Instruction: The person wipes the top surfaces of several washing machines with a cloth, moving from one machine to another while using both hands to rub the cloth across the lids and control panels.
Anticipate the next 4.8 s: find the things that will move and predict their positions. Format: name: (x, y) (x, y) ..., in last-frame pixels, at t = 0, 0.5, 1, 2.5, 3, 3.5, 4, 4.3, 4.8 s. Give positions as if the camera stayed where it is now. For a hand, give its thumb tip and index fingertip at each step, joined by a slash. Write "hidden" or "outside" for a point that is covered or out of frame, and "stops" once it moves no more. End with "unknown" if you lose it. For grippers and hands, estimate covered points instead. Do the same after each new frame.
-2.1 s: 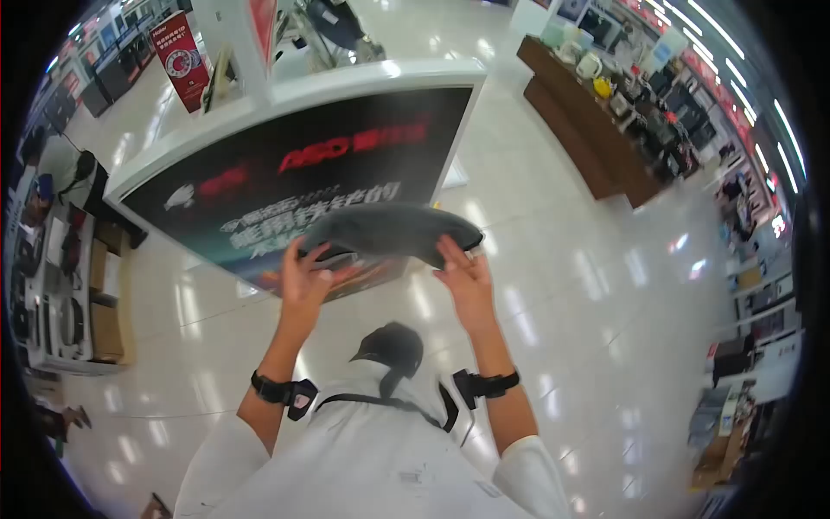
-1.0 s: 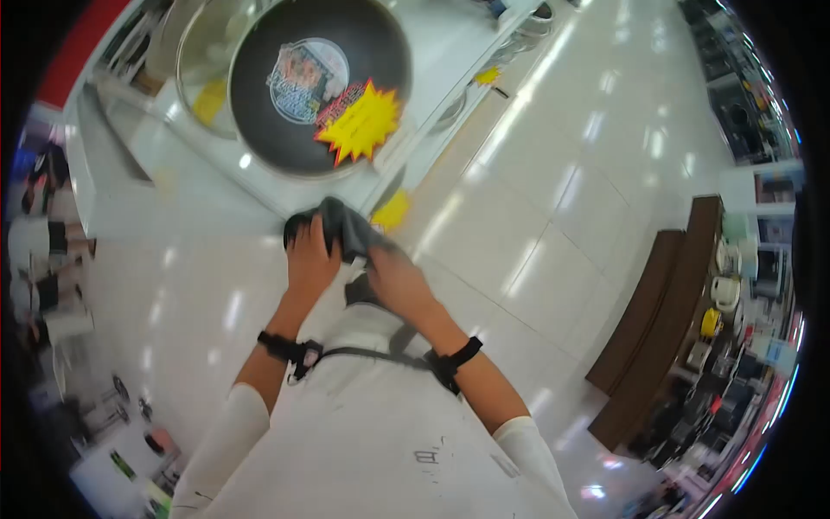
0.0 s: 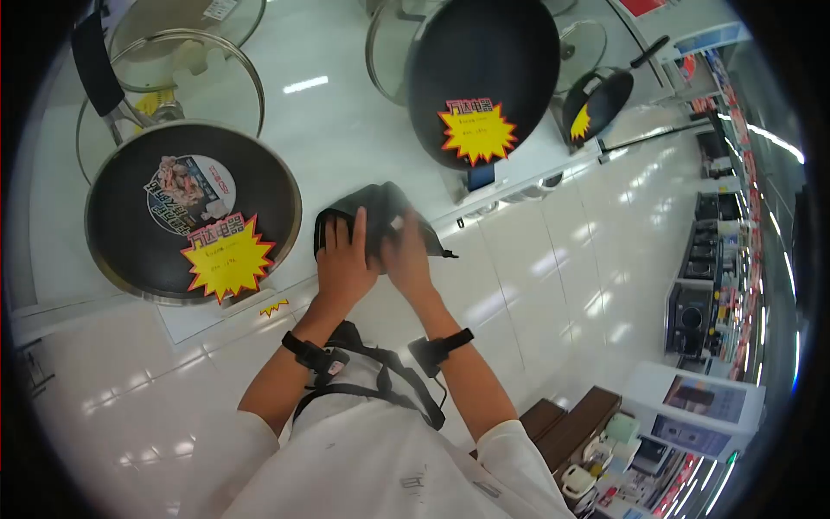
dark gray cleaning cloth: (376, 218) (387, 214) (557, 204) (619, 153) (661, 142) (700, 141) (692, 144) (695, 138) (696, 131)
left hand: (367, 256)/(357, 208) (374, 234)/(369, 200) (547, 219)/(548, 198) (610, 148)/(607, 135) (663, 143)/(664, 139) (696, 140)/(701, 138) (695, 148)/(694, 143) (695, 139)/(697, 135) (695, 130)/(695, 127)
right hand: (386, 239)/(408, 204) (395, 230)/(396, 206) (568, 213)/(568, 190) (628, 148)/(624, 143) (661, 150)/(658, 146) (697, 147)/(704, 145) (689, 149)/(690, 140) (694, 143)/(696, 136) (695, 135)/(697, 130)

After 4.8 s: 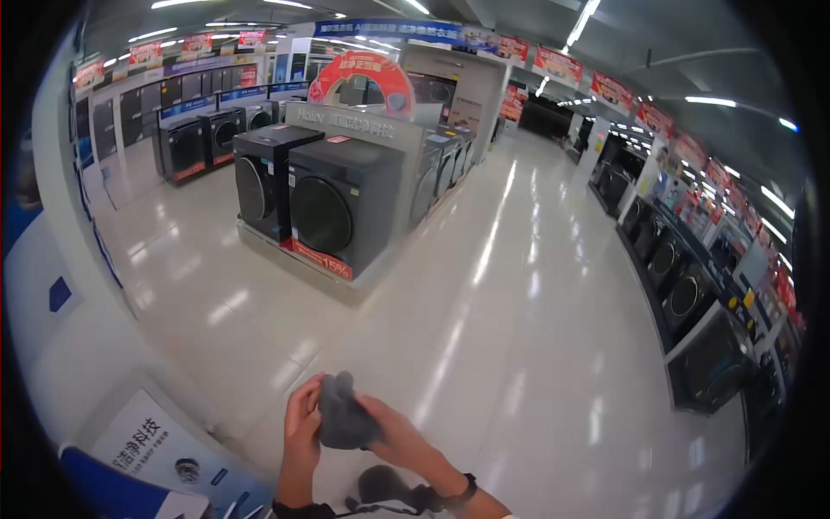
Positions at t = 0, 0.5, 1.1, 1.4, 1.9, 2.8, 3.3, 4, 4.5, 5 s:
dark gray cleaning cloth: (344, 415) (376, 291) (402, 197) (394, 138) (366, 146) (368, 144) (369, 157) (373, 163) stops
left hand: (326, 419)/(321, 392) (363, 284)/(351, 275) (392, 186)/(391, 182) (381, 137)/(375, 133) (372, 159)/(367, 154) (365, 160)/(364, 155) (359, 159)/(353, 157) (386, 136)/(386, 134) unknown
right hand: (363, 439)/(354, 393) (399, 304)/(395, 288) (412, 208)/(408, 195) (406, 144)/(404, 131) (383, 159)/(380, 156) (385, 135)/(380, 133) (375, 151)/(373, 150) (381, 157)/(382, 153) unknown

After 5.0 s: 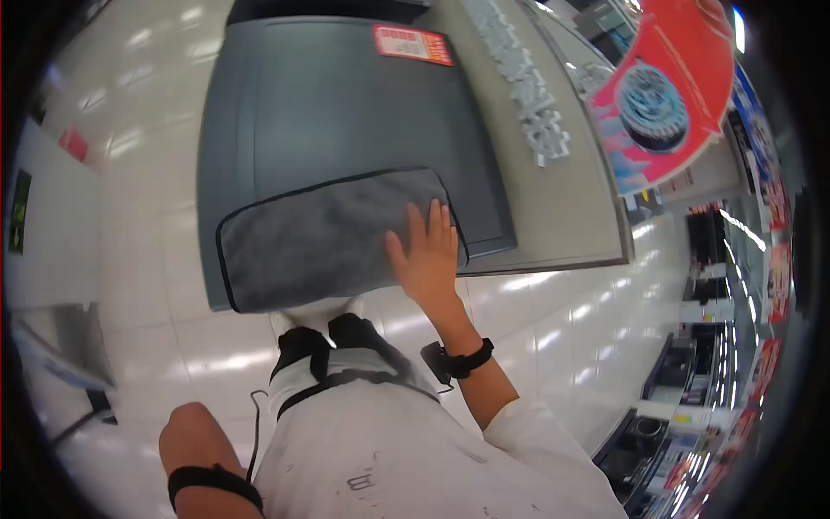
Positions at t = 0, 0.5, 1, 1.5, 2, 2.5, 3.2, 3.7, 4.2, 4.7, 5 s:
dark gray cleaning cloth: (337, 241) (320, 241) (367, 229) (327, 226) (396, 208) (388, 230) (413, 210) (444, 206) (385, 216) (364, 232) (374, 239)
right hand: (392, 235)/(416, 204) (355, 235)/(376, 203) (420, 212)/(441, 189) (373, 215)/(402, 185) (443, 193)/(467, 175) (438, 219)/(456, 193) (425, 195)/(442, 167) (459, 203)/(472, 176) (435, 212)/(448, 182) (418, 219)/(431, 186) (400, 233)/(400, 198)

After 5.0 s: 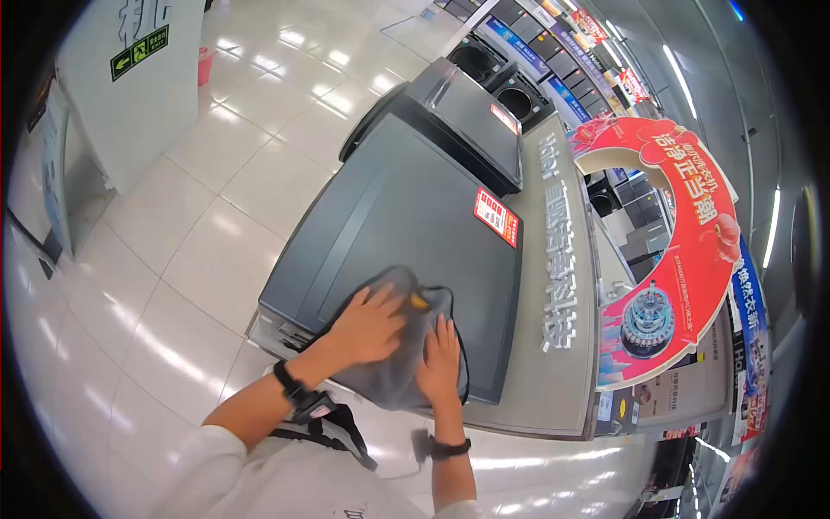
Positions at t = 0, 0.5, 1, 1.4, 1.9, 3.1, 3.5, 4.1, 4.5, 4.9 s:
dark gray cleaning cloth: (405, 340) (424, 349) (410, 331) (411, 338) (456, 356) (405, 326) (423, 343) (423, 334) (419, 352) (432, 337)
left hand: (393, 337)/(402, 315) (400, 359)/(409, 338) (392, 319)/(399, 294) (391, 320)/(392, 298) (429, 356)/(436, 328) (383, 307)/(379, 275) (396, 353)/(400, 331) (393, 329)/(388, 294) (405, 351)/(418, 326) (407, 326)/(410, 302)
right hand: (422, 348)/(437, 323) (437, 331)/(452, 309) (431, 350)/(453, 330) (442, 358)/(460, 337) (468, 355)/(489, 342) (437, 358)/(455, 337) (448, 328)/(467, 310) (463, 343)/(478, 331) (431, 348)/(443, 338) (464, 348)/(481, 331)

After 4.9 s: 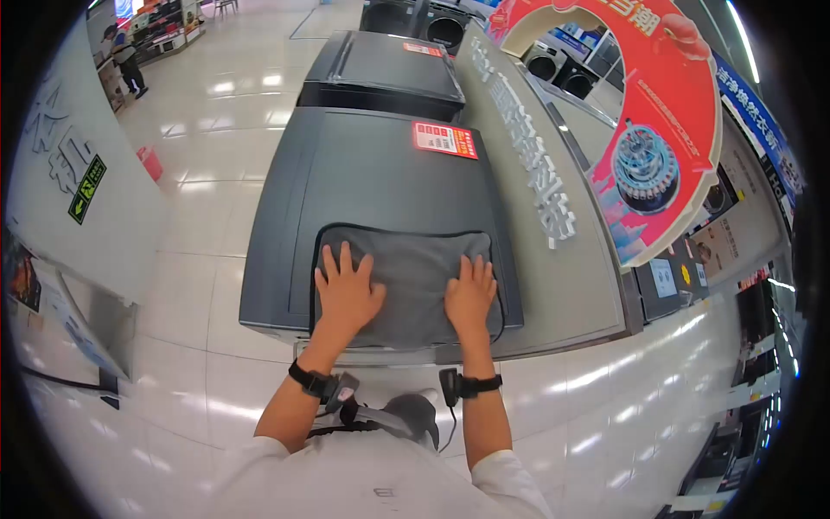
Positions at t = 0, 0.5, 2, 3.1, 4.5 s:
dark gray cleaning cloth: (409, 285) (399, 304) (616, 327) (591, 314) (619, 316)
left hand: (373, 285)/(366, 261) (363, 316)/(358, 293) (602, 328)/(601, 308) (583, 309)/(578, 291) (614, 317)/(610, 299)
right hand: (454, 282)/(464, 257) (448, 303)/(453, 291) (625, 327)/(633, 316) (594, 326)/(594, 312) (625, 323)/(627, 311)

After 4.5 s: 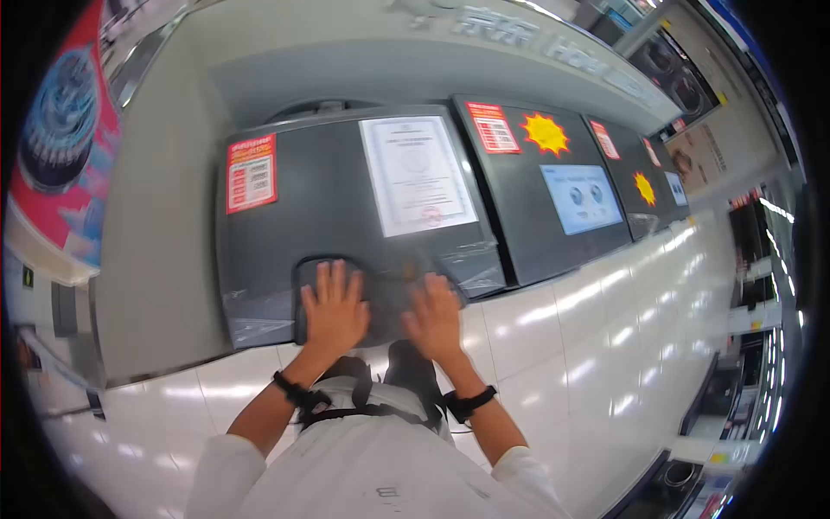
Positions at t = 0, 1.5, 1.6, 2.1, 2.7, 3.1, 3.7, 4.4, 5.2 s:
dark gray cleaning cloth: (383, 302) (408, 289) (418, 285) (414, 294) (401, 313) (308, 316) (294, 317) (353, 300) (425, 290)
left hand: (362, 307)/(354, 275) (414, 295)/(413, 262) (431, 288)/(430, 257) (426, 317)/(430, 287) (403, 342)/(412, 310) (288, 327)/(282, 299) (282, 334)/(264, 302) (348, 317)/(332, 279) (412, 303)/(395, 276)
right hand: (408, 314)/(416, 289) (428, 318)/(439, 299) (443, 311)/(454, 292) (438, 320)/(445, 298) (420, 348)/(428, 320) (318, 339)/(324, 315) (299, 344)/(303, 320) (365, 329)/(377, 312) (462, 295)/(468, 270)

